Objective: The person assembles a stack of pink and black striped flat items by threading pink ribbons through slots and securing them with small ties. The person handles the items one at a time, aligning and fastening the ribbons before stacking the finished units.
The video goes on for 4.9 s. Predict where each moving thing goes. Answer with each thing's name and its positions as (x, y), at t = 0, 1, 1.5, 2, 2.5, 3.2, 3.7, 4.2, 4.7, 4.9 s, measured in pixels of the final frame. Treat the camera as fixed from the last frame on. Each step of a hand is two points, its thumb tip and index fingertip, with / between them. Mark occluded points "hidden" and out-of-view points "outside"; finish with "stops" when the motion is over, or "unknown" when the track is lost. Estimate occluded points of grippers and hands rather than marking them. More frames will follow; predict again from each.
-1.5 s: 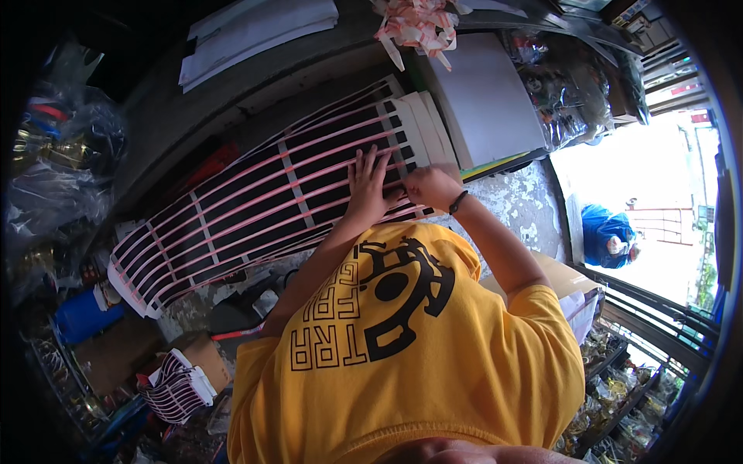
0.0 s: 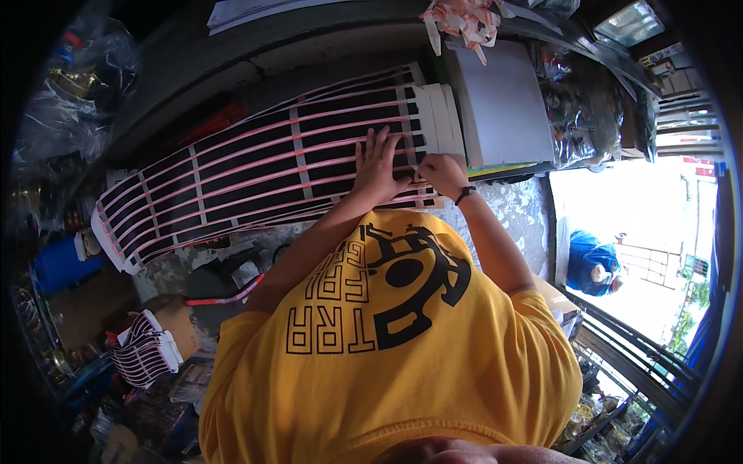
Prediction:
right hand: (420, 169)/(420, 171) (411, 178)/(421, 167) (420, 163)/(422, 163) (414, 151)/(423, 149) (417, 188)/(428, 183) (414, 177)/(420, 177) (417, 179)/(424, 181) (412, 175)/(421, 176) (419, 175)/(424, 175) (425, 174)/(430, 176)

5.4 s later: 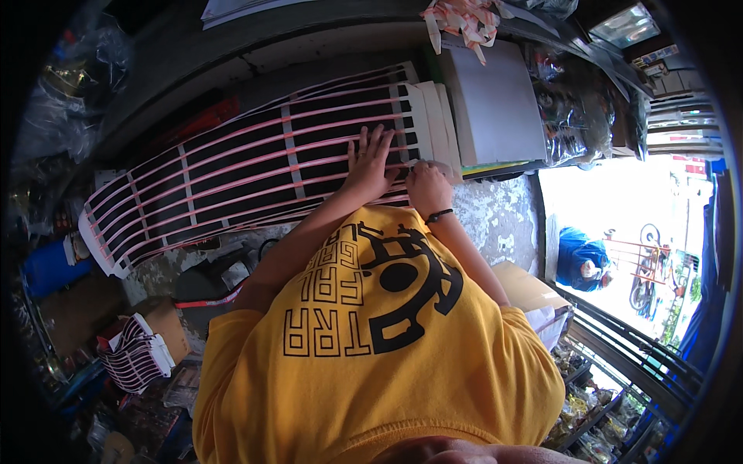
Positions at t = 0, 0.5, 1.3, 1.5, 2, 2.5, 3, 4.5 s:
short masking tape scrap: hidden (434, 182) (430, 169) (426, 165) (508, 12) (490, 23) hidden hidden
right hand: (410, 174)/(418, 173) (432, 190)/(435, 181) (434, 166)/(433, 160) (428, 163)/(426, 155) (480, 5)/(508, 6) (467, 25)/(483, 16) (472, 22)/(484, 9) (409, 152)/(411, 150)

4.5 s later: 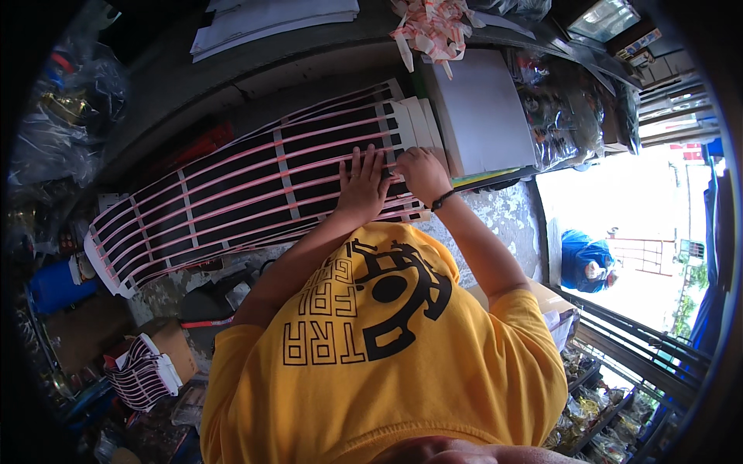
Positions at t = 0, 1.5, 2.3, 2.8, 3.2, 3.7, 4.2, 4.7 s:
long masking tape strip with pink marks: (385, 137) (401, 127) (416, 100) (415, 99) (428, 96) (470, 100) (534, 90) (475, 29)
left hand: (387, 181)/(379, 153) (382, 151)/(368, 124) unknown
right hand: (399, 168)/(402, 166) (413, 106)/(415, 106) (455, 84)/(458, 81) (462, 84)/(461, 84) (472, 84)/(474, 84) (532, 86)/(530, 82) (579, 76)/(579, 60) (435, 42)/(434, 20)

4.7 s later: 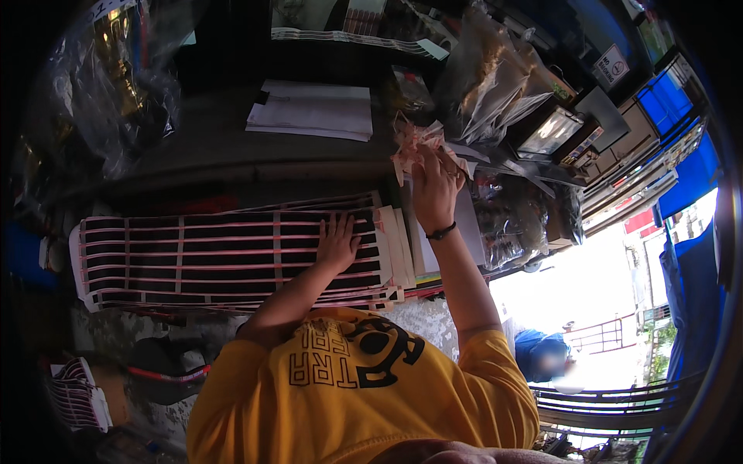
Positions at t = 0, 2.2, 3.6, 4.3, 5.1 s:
black lanyard ribbon: hidden (342, 256) (333, 268) stops
left hand: (358, 238)/(350, 218) (285, 222)/(280, 223) (287, 229)/(288, 228) (275, 226)/(282, 224) (280, 226)/(284, 226)
right hand: (418, 166)/(420, 149) (289, 232)/(294, 233) stops

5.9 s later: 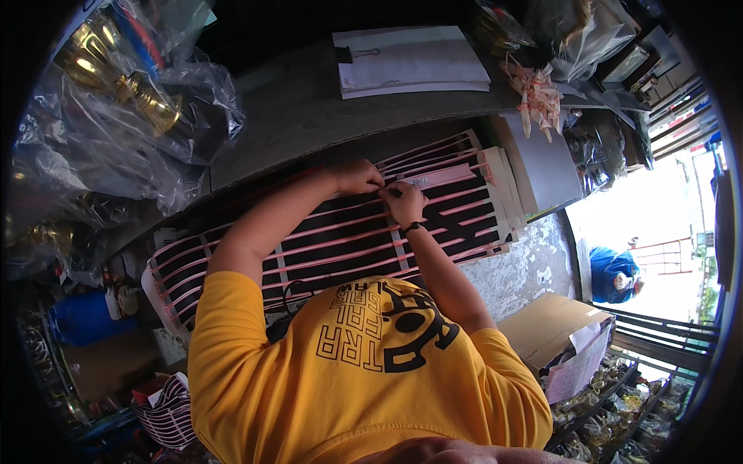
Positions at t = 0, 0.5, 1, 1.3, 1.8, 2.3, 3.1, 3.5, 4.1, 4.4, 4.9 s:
black lanyard ribbon: (439, 219) (441, 219) (441, 216) (439, 218) (439, 226) (435, 235) (441, 226) (430, 168) (423, 174) (409, 174) (402, 176)

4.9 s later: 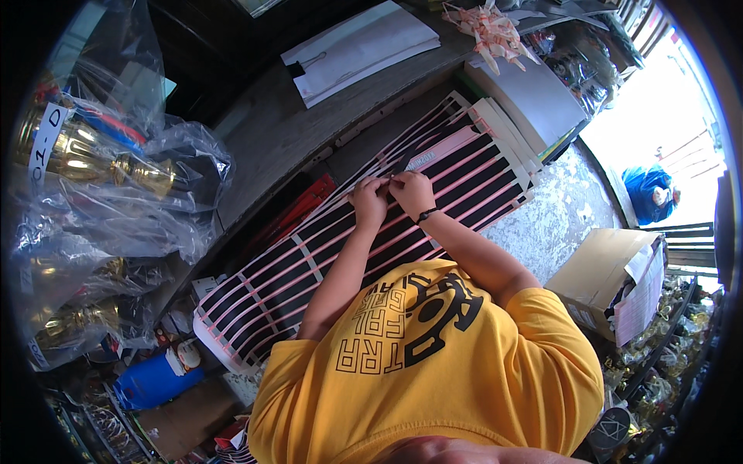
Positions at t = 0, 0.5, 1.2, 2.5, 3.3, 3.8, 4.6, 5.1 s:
black lanyard ribbon: (405, 159) (403, 158) (405, 159) (411, 153) (414, 154) (420, 144) stops
left hand: (386, 185)/(386, 183) (385, 185)/(386, 180) (385, 185)/(386, 181) (379, 181)/(378, 173) (381, 178)/(375, 174) (380, 177)/(382, 171) (398, 203)/(391, 181) (398, 203)/(390, 182)
right hand: (393, 184)/(395, 182) (392, 182)/(395, 178) (395, 183)/(396, 178) (386, 174)/(396, 174) (397, 177)/(402, 177) (407, 184)/(414, 185) (405, 182)/(400, 178) (414, 188)/(411, 187)

